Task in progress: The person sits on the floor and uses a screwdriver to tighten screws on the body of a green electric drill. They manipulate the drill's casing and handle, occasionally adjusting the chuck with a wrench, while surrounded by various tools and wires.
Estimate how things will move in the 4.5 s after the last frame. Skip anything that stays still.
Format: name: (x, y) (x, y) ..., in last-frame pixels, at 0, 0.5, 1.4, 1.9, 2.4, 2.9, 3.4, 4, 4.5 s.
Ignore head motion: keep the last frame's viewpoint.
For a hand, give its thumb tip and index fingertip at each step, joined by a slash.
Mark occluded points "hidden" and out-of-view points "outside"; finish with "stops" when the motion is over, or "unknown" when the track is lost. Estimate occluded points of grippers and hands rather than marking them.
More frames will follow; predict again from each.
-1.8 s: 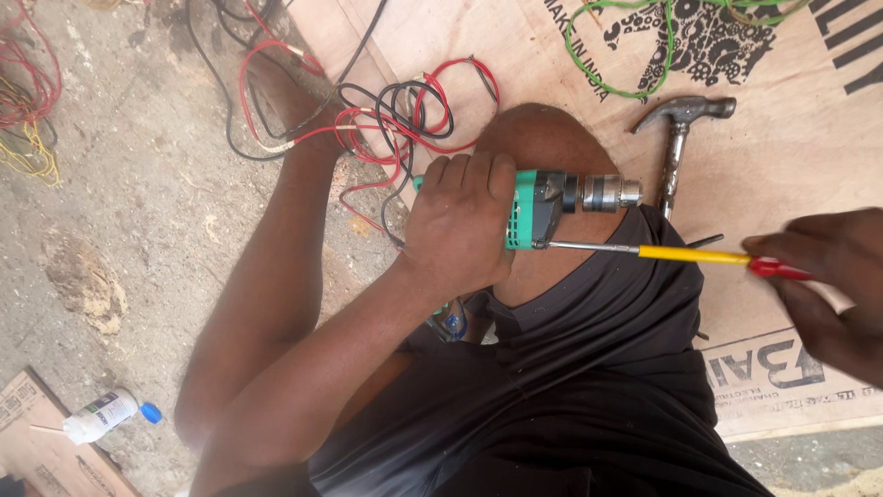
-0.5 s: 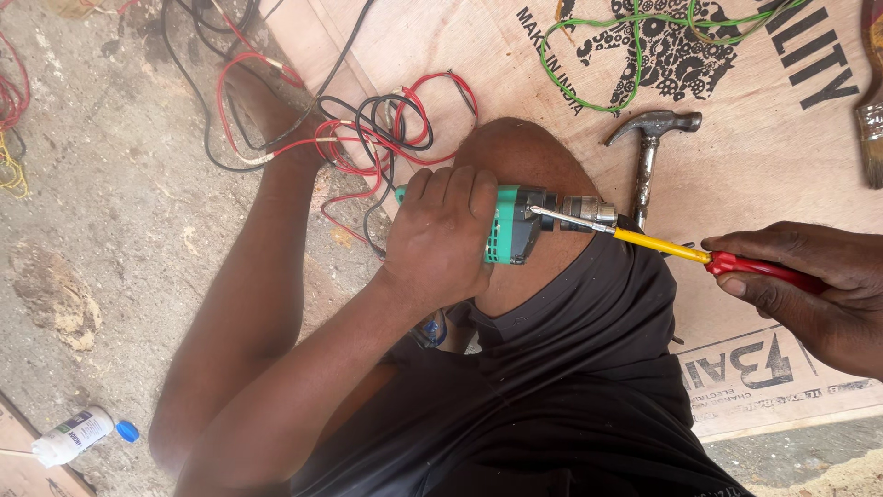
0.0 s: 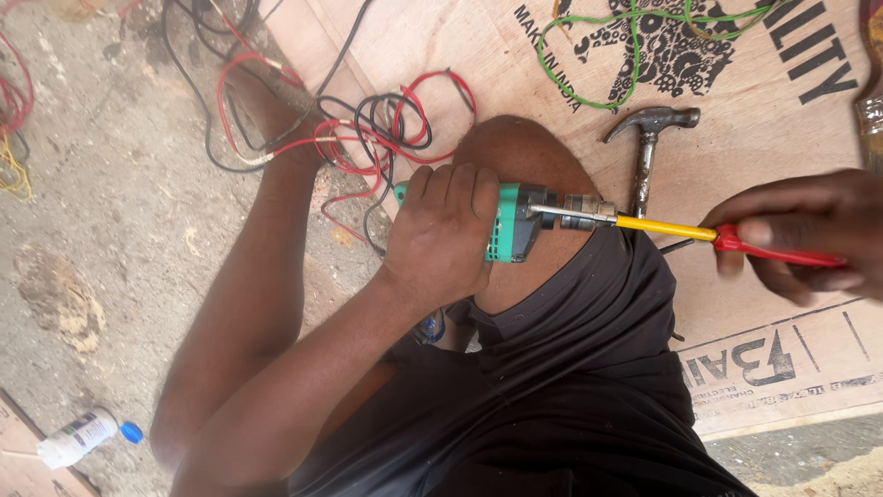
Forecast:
red and yellow screwdriver: (676, 231) (678, 220) (687, 212) (696, 211) (724, 199) (701, 253) (686, 246) (750, 172) (713, 133)
left hand: (467, 238)/(481, 182) (466, 238)/(478, 187) (471, 239)/(482, 186) (469, 239)/(477, 191) (470, 234)/(471, 193) (486, 225)/(482, 181) (482, 233)/(480, 180) (471, 239)/(480, 183) (477, 241)/(484, 192)
right hand: (731, 230)/(717, 238) (723, 249)/(725, 213) (747, 240)/(736, 196) (754, 233)/(753, 200) (783, 226)/(780, 194) (770, 283)/(758, 260) (774, 247)/(747, 262) (782, 211)/(782, 196) (679, 167)/(685, 153)

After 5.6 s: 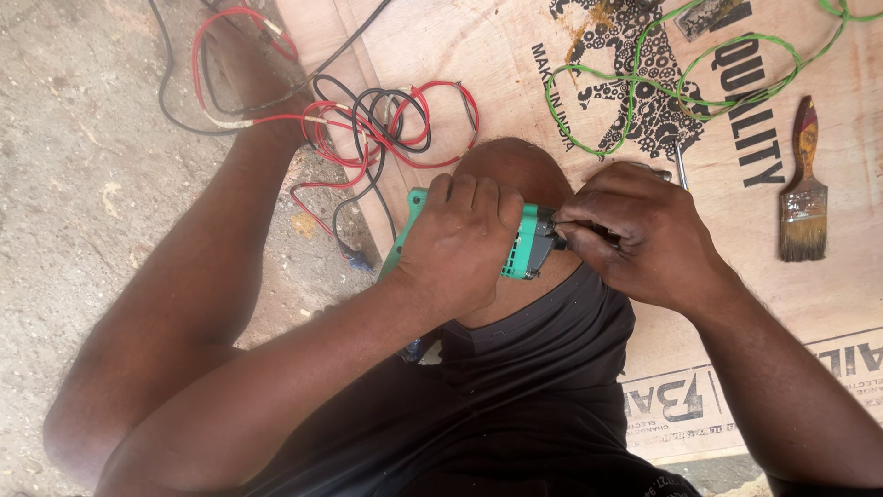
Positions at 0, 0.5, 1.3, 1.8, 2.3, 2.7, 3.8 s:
left hand: (477, 248)/(494, 205) (478, 249)/(494, 202) (482, 253)/(494, 198) (482, 253)/(494, 201) (480, 253)/(493, 201) (482, 250)/(496, 207) (559, 251)/(498, 211)
right hand: (563, 235)/(564, 219) (556, 272)/(561, 250) (555, 264)/(562, 255) (559, 263)/(562, 255) (553, 259)/(555, 256) (594, 212)/(611, 206) (568, 217)/(568, 203)

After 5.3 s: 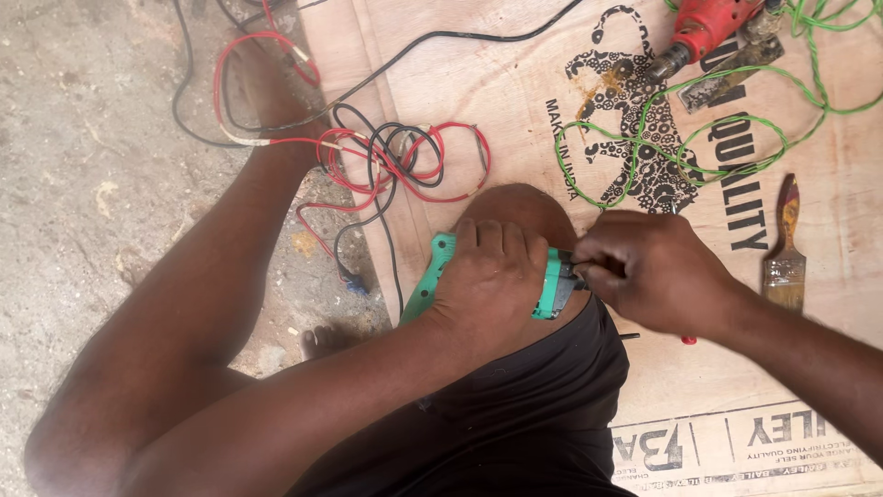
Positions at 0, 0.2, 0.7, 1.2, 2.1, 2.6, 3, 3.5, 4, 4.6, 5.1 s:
green electric drill: (545, 283) (545, 283) (539, 282) (517, 279) (584, 322) (556, 310) (547, 304) (558, 309) (510, 307) (534, 288) (551, 299)
left hand: (569, 296)/(516, 264) (561, 292)/(517, 260) (564, 298)/(514, 261) (482, 287)/(494, 246) (587, 378)/(624, 274) (558, 364)/(551, 255) (549, 358)/(537, 252) (556, 362)/(551, 258) (508, 345)/(519, 246) (555, 339)/(530, 244) (557, 354)/(505, 259)
right hand: (586, 276)/(582, 263) (584, 277)/(585, 258) (605, 223)/(603, 214) (549, 114)/(552, 98) (621, 379)/(612, 240) (578, 367)/(590, 245) (566, 349)/(581, 239) (595, 361)/(595, 242) (520, 358)/(590, 245) (592, 315)/(581, 217) (681, 289)/(586, 211)

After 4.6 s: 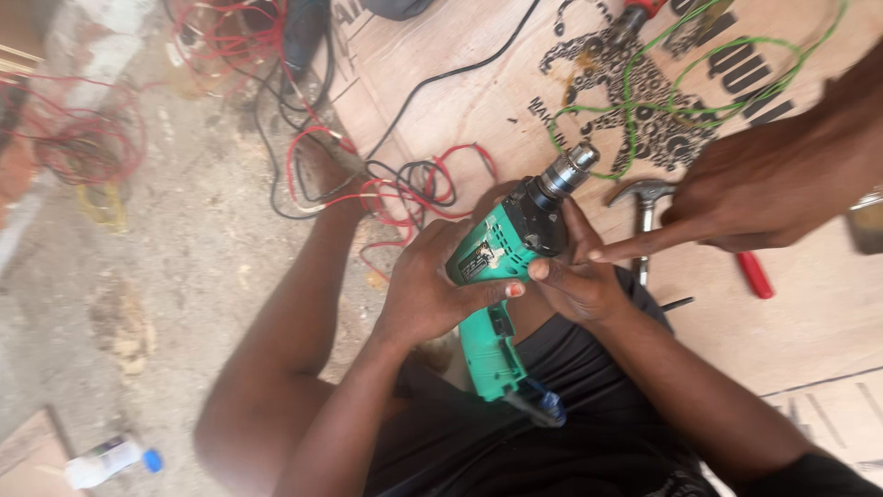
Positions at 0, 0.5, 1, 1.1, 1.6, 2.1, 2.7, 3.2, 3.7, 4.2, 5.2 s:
green electric drill: (491, 257) (512, 263) (516, 267) (517, 269) (522, 264) (524, 270) (509, 269) (509, 275) (512, 274) (503, 271) (497, 272)
left hand: (516, 296)/(483, 221) (536, 312)/(469, 239) (531, 312)/(475, 249) (531, 311)/(473, 249) (532, 315)/(466, 252) (535, 321)/(467, 258) (536, 320)/(463, 253) (530, 320)/(460, 261) (534, 320)/(458, 266) (521, 312)/(455, 258) (522, 305)/(466, 227)
right hand: (539, 267)/(530, 186) (609, 222)/(531, 180) (590, 196)/(537, 186) (590, 196)/(535, 186) (598, 190)/(538, 184) (588, 193)/(531, 188) (585, 209)/(523, 183) (576, 196)/(521, 189) (577, 190)/(519, 186) (565, 182)/(511, 183) (546, 195)/(509, 194)

